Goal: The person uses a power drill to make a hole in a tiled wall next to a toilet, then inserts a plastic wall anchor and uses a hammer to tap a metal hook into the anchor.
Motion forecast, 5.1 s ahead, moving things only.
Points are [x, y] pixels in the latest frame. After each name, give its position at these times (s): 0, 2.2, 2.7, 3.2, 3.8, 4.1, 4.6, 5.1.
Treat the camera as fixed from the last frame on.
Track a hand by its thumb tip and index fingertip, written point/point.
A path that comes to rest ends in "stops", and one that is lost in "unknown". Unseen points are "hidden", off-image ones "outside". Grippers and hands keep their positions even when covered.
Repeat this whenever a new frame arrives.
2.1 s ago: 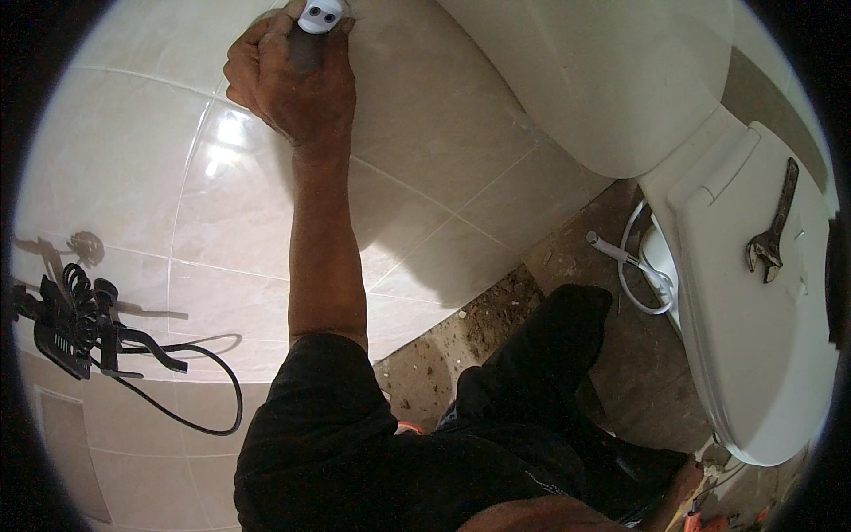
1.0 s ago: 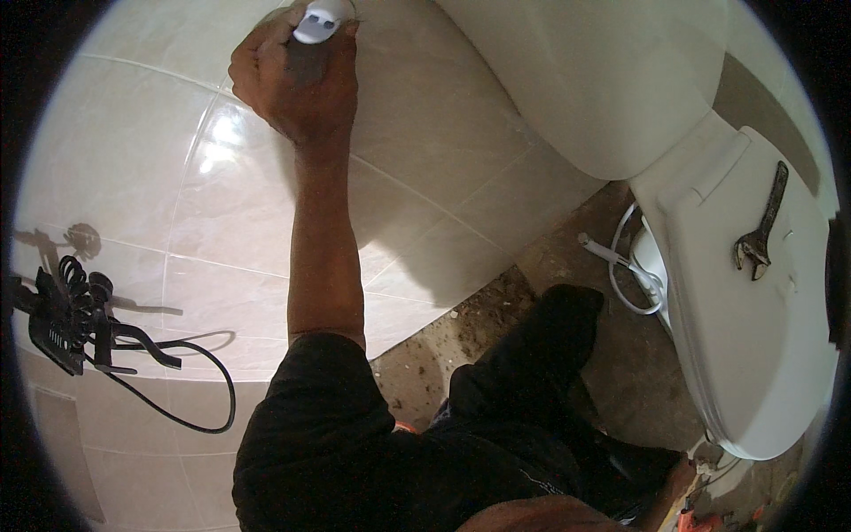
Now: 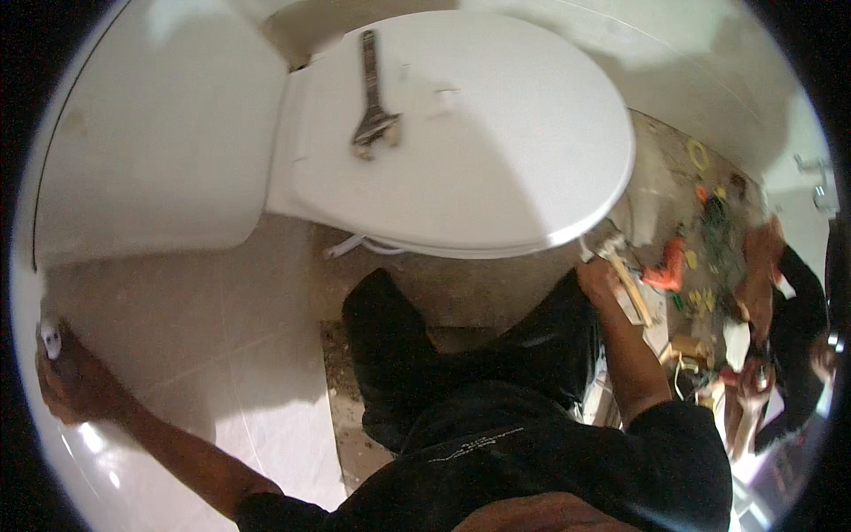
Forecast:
right hand: [580, 264]/[595, 266] [592, 309]/[616, 297] [593, 298]/[623, 286] [587, 287]/[615, 275] [583, 283]/[608, 268] stops

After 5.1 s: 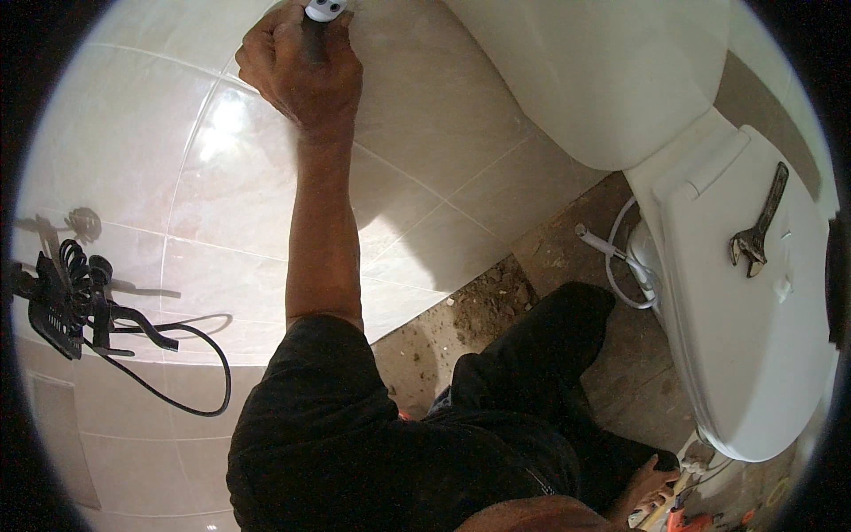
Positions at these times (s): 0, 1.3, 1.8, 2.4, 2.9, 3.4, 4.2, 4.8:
white plastic wall holder: [326, 8] hidden hidden [307, 9] [302, 19] [332, 4] [346, 4] [347, 6]
metal screw: hidden hidden hidden hidden hidden [454, 81] [351, 6] [358, 12]
right hand: [659, 460]/[678, 472] [696, 459]/[703, 458] [612, 408]/[618, 407] [599, 306]/[603, 299] [600, 299]/[605, 290] [469, 86]/[486, 78] [363, 21]/[365, 9] [371, 19]/[374, 13]

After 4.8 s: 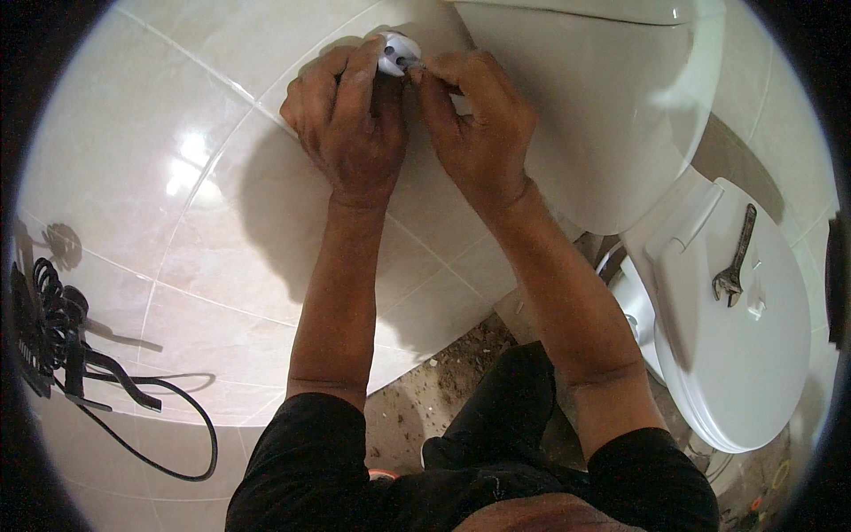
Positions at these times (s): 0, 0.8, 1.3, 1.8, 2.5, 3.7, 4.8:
white plastic wall holder: [398, 55] [392, 54] [397, 56] [399, 51] [397, 51] [387, 50] [340, 47]
metal screw: [412, 64] [409, 64] [410, 67] [408, 61] [402, 58] [394, 56] hidden
left hand: [394, 68]/[378, 44] [394, 65]/[381, 48] [397, 68]/[386, 46] [396, 66]/[384, 42] [390, 69]/[383, 38] [404, 62]/[385, 36] [384, 60]/[337, 56]
right hand: [422, 75]/[429, 69] [405, 93]/[424, 76] [414, 91]/[425, 79] [414, 69]/[418, 73] [408, 64]/[415, 68] [584, 416]/[585, 412] [637, 466]/[638, 465]

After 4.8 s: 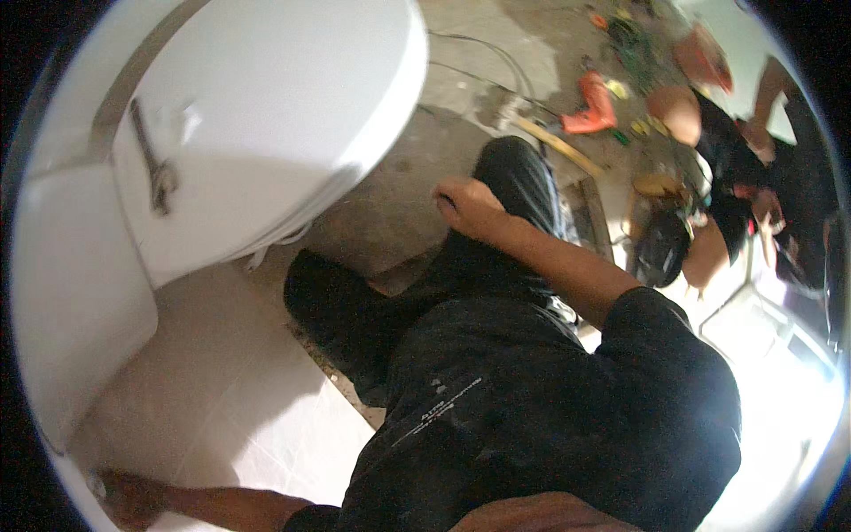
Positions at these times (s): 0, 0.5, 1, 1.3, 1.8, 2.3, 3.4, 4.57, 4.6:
white plastic wall holder: [97, 487] hidden hidden hidden [105, 488] [83, 465] [88, 470] stops
left hand: [94, 458]/[102, 486] [81, 427]/[71, 447] [61, 305]/[40, 321] [70, 250]/[46, 261] [101, 468]/[94, 488] [98, 471]/[88, 488] [99, 471]/[87, 484] stops
right hand: [447, 198]/[449, 194] [602, 246]/[605, 250] [576, 324]/[577, 329] [620, 325]/[616, 326] [572, 202]/[569, 201] [560, 200]/[556, 195] [403, 226]/[398, 216] [98, 482]/[93, 484] [98, 481]/[93, 484]

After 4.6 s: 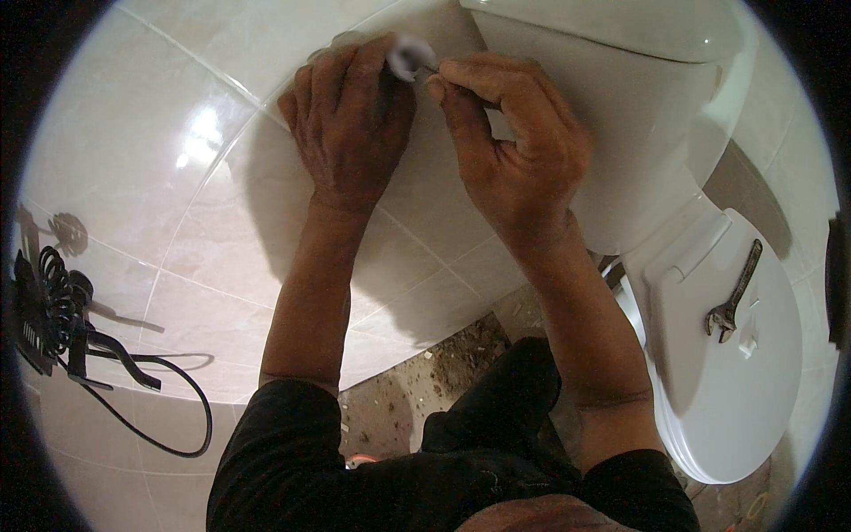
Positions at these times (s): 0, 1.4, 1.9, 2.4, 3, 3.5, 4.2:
hammer with wooden handle: [650, 513] [650, 513] [650, 513] [650, 520] outside [645, 332] [583, 199]
long metal nail: [431, 70] hidden hidden hidden [434, 60] [445, 75] [452, 82]
left hand: [396, 77]/[390, 38] [396, 78]/[397, 58] [406, 80]/[414, 50] unknown
right hand: [442, 91]/[452, 80] [409, 108]/[408, 90] [470, 295]/[503, 267] outside outside [615, 405]/[632, 357] [520, 217]/[516, 214]

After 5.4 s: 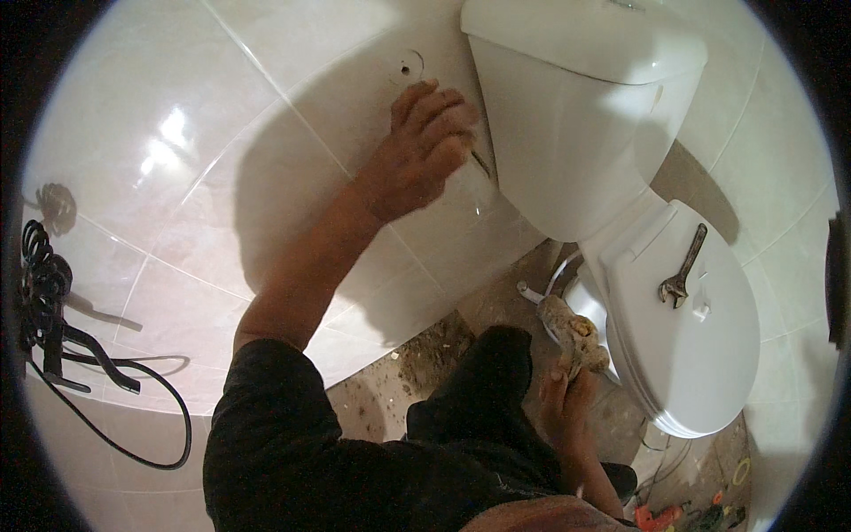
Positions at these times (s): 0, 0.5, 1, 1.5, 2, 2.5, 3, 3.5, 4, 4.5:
white plastic wall holder: hidden [481, 257] [530, 391] [588, 462] [599, 453] [620, 463] [593, 519] [610, 483] [608, 450] [602, 452]
hammer with wooden handle: [573, 348] [555, 381] [568, 411] [615, 480] outside outside outside stops
long metal nail: [480, 162] [456, 221] [527, 359] [603, 426] [631, 446] [650, 461] outside [615, 522] [622, 511] [627, 523]
left hand: [455, 146]/[464, 142] [467, 232]/[468, 234] [527, 369]/[535, 370] [604, 442]/[612, 448] [622, 445]/[618, 447] [647, 465]/[641, 466] outside [629, 478]/[623, 487] [621, 447]/[617, 446] [615, 447]/[615, 453]
right hand: [554, 367]/[555, 378] [547, 399]/[552, 396] [543, 429]/[564, 418] [587, 487]/[603, 486] outside outside outside outside [611, 512]/[610, 510] [617, 523]/[619, 520]

